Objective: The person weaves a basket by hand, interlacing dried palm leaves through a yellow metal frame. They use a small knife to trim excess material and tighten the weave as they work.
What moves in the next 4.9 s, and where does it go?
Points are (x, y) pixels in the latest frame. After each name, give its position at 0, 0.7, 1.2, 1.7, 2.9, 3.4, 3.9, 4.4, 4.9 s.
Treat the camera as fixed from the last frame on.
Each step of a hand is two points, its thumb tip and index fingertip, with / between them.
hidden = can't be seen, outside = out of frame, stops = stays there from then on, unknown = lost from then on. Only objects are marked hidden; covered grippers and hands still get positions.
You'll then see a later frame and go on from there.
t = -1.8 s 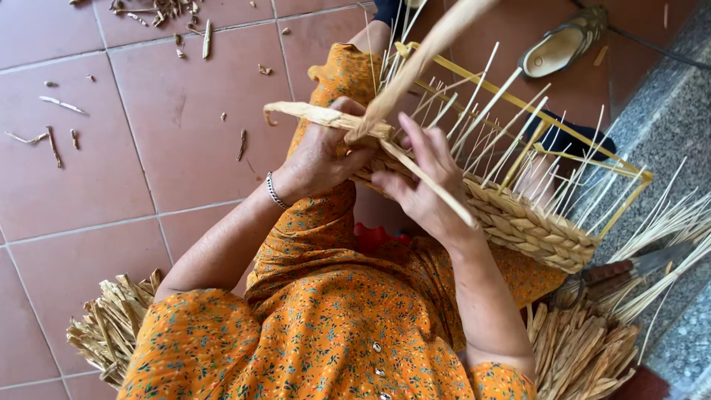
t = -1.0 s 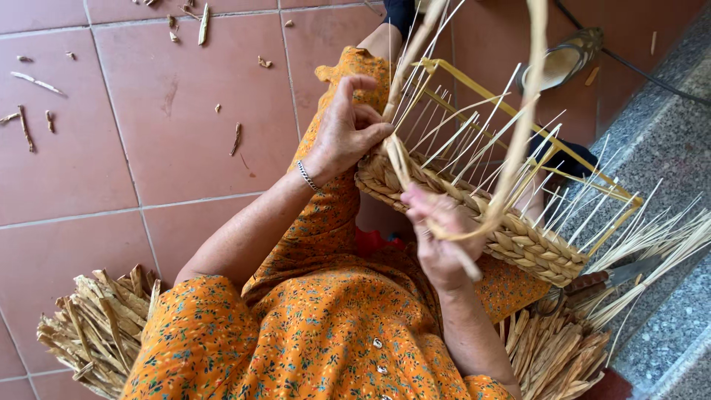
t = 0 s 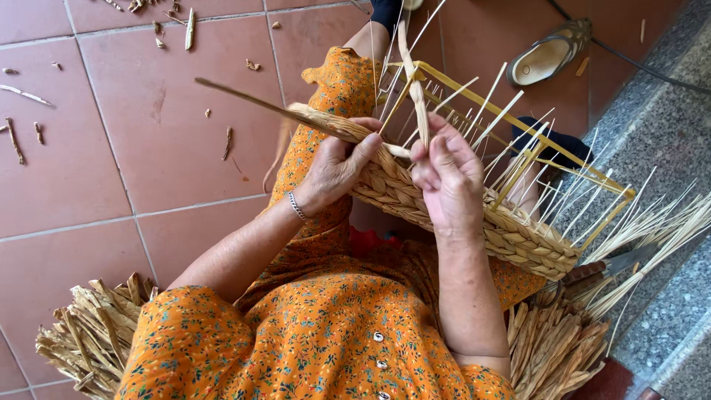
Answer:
dried palm leaf weaving strands: (372, 136) (388, 147) (386, 159) (395, 166) (428, 172) (453, 222) (472, 219) (475, 181) (465, 187)
left hand: (375, 140)/(378, 128) (355, 119)/(350, 122) (368, 131)/(374, 123) (387, 138)/(390, 124) (384, 168)/(379, 160) (406, 132)/(402, 120) (410, 154)/(413, 154) (395, 191)/(404, 177) (396, 169)/(402, 163)
right hand: (437, 139)/(423, 122) (476, 163)/(453, 160) (399, 210)/(393, 202) (400, 165)/(405, 138) (412, 159)/(431, 167) (454, 232)/(468, 238) (464, 255)/(459, 240) (476, 185)/(482, 180) (437, 176)/(464, 188)

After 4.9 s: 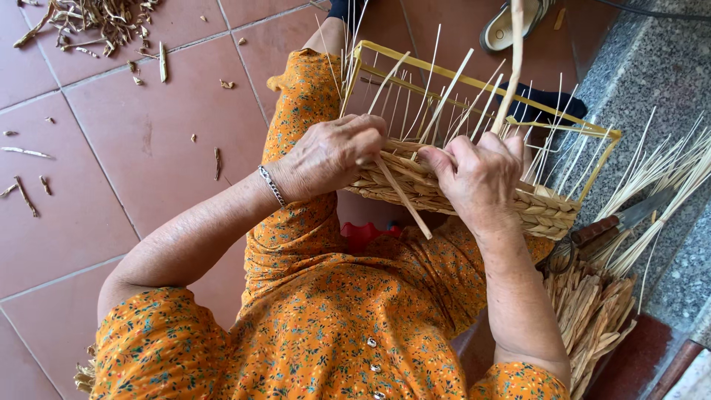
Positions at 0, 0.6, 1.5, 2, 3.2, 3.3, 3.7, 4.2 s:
woven basket with yellow metal frame: (472, 147) (440, 168) (402, 159) (468, 163) (470, 154) stops
dried palm leaf weaving strands: (444, 161) (447, 228) (376, 224) (416, 218) (404, 188) (407, 187) (424, 163) (446, 207)
dried palm leaf strip: hidden hidden (566, 322) (508, 242) (467, 210) (471, 205) hidden hidden
left hand: (369, 155)/(371, 148) (356, 146)/(351, 142) (319, 151)/(317, 148) (361, 161)/(361, 156) (375, 148)/(376, 143) (381, 146)/(375, 150) (373, 165)/(398, 157) (402, 151)/(404, 139)
right hand: (417, 156)/(447, 163) (515, 247)/(528, 274) (577, 290)/(585, 288) (446, 195)/(457, 196) (391, 197)/(409, 183) (393, 195)/(405, 187) (427, 156)/(432, 156) (431, 167)/(437, 170)

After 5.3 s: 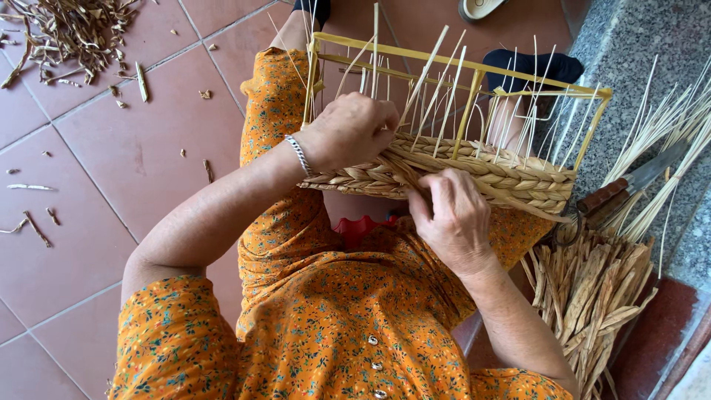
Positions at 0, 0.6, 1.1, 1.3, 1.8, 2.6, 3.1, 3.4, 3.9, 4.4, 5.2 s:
woven basket with yellow metal frame: (447, 131) (446, 130) (448, 128) (449, 128) (450, 130) (447, 125) (448, 126) (445, 130) (447, 132) (448, 124) (427, 150)
dried palm leaf weaving strands: (417, 183) (427, 164) (422, 179) (420, 179) (433, 185) (444, 166) (427, 156) (459, 185) (446, 181) (454, 186) (433, 238)
left hand: (389, 127)/(390, 128) (395, 179)/(386, 152) (376, 156)/(379, 145) (379, 157)/(375, 147) (384, 128)/(389, 93) (389, 140)/(429, 132) (403, 179)/(397, 158) (423, 168)/(424, 144) (409, 162)/(405, 149) (416, 128)/(421, 66) (284, 145)/(297, 133)
right hand: (407, 190)/(425, 184) (434, 147)/(449, 152) (415, 145)/(433, 142) (403, 143)/(431, 144) (442, 169)/(465, 152) (439, 168)/(439, 157) (438, 143)/(436, 138) (444, 153)/(437, 153) (427, 145)/(439, 154) (501, 176)/(512, 181) (511, 207)/(531, 227)

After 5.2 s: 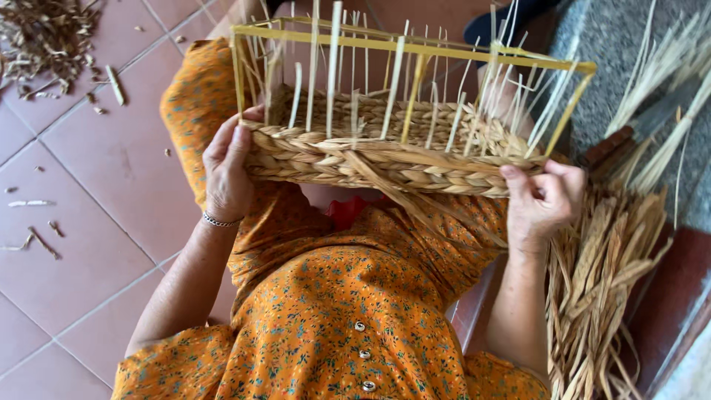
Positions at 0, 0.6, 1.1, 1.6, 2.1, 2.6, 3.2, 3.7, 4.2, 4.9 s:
woven basket with yellow metal frame: (400, 117) (371, 119) (344, 110) (389, 114) (419, 111) (420, 100) (415, 106) (411, 104) (415, 104) (417, 103)
dried palm leaf weaving strands: (417, 200) (417, 200) (417, 200) (417, 200) (415, 191) (414, 186) (467, 177) (465, 196) (432, 176) (444, 183)
dried palm leaf strip: hidden hidden hidden (575, 252) (493, 195) (493, 187) (516, 181) hidden hidden hidden
left hand: (244, 130)/(258, 115) (208, 122)/(217, 113) (189, 115)/(205, 117) (253, 135)/(226, 95) (372, 146)/(375, 128) (373, 147)/(380, 132) (360, 167)/(366, 152) (365, 125)/(366, 89) (372, 139)/(401, 120) (399, 165)/(389, 146)
right hand: (501, 168)/(526, 187) (476, 170)/(502, 187) (597, 219)/(612, 224) (585, 189)/(582, 182) (412, 144)/(422, 145) (412, 135)/(419, 136) (377, 145)/(395, 135) (391, 164)/(402, 161) (412, 187)/(421, 167) (441, 143)/(436, 156)

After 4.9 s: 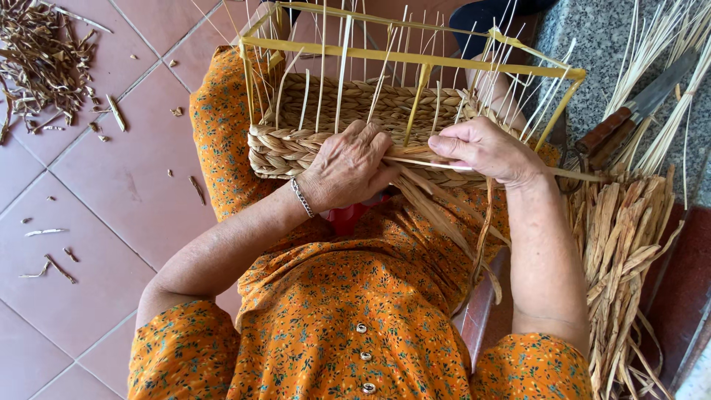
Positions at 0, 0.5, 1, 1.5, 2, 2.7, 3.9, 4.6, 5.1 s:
dried palm leaf weaving strands: (439, 183) (428, 192) (430, 188) (431, 194) (428, 195) (497, 161) (429, 102) (485, 125) (479, 186)
left hand: (393, 168)/(381, 150) (368, 161)/(380, 148) (386, 134)/(384, 113) (389, 149)/(380, 142) (392, 150)/(381, 142) (407, 159)/(404, 144) (382, 143)/(399, 123) (369, 124)/(368, 79) (398, 140)/(395, 148)
right hand: (433, 143)/(429, 156) (404, 145)/(420, 143) (433, 165)/(447, 162) (434, 155)/(445, 163) (416, 196)/(431, 190) (456, 150)/(480, 145) (444, 122)/(436, 107) (498, 140)/(484, 140) (522, 196)/(506, 212)

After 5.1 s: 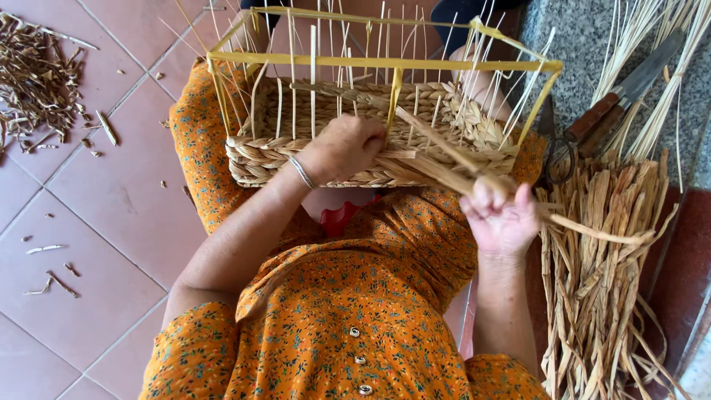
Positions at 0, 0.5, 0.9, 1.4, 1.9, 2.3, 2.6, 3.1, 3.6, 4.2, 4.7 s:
dried palm leaf weaving strands: (467, 181) (477, 186) (480, 183) (479, 173) (485, 163) (455, 206) (451, 210) (442, 206) (442, 170) (471, 180) (516, 156)
left hand: (383, 140)/(380, 147) (390, 130)/(373, 129) (390, 131)/(384, 136) (389, 146)/(402, 133) (395, 157)/(416, 140) (413, 164)/(414, 138) (396, 176)/(399, 169) (396, 132)/(392, 118) (411, 134)/(393, 145) (401, 135)/(406, 123) (413, 178)/(415, 161)
right hand: (507, 189)/(492, 206) (559, 206)/(552, 188) (525, 220)/(512, 216) (421, 182)/(434, 174) (421, 150)/(423, 154) (448, 142)/(444, 140) (407, 165)/(404, 146) (415, 152)/(419, 152) (416, 187)/(434, 177) (453, 191)/(458, 174) (445, 137)/(454, 140)

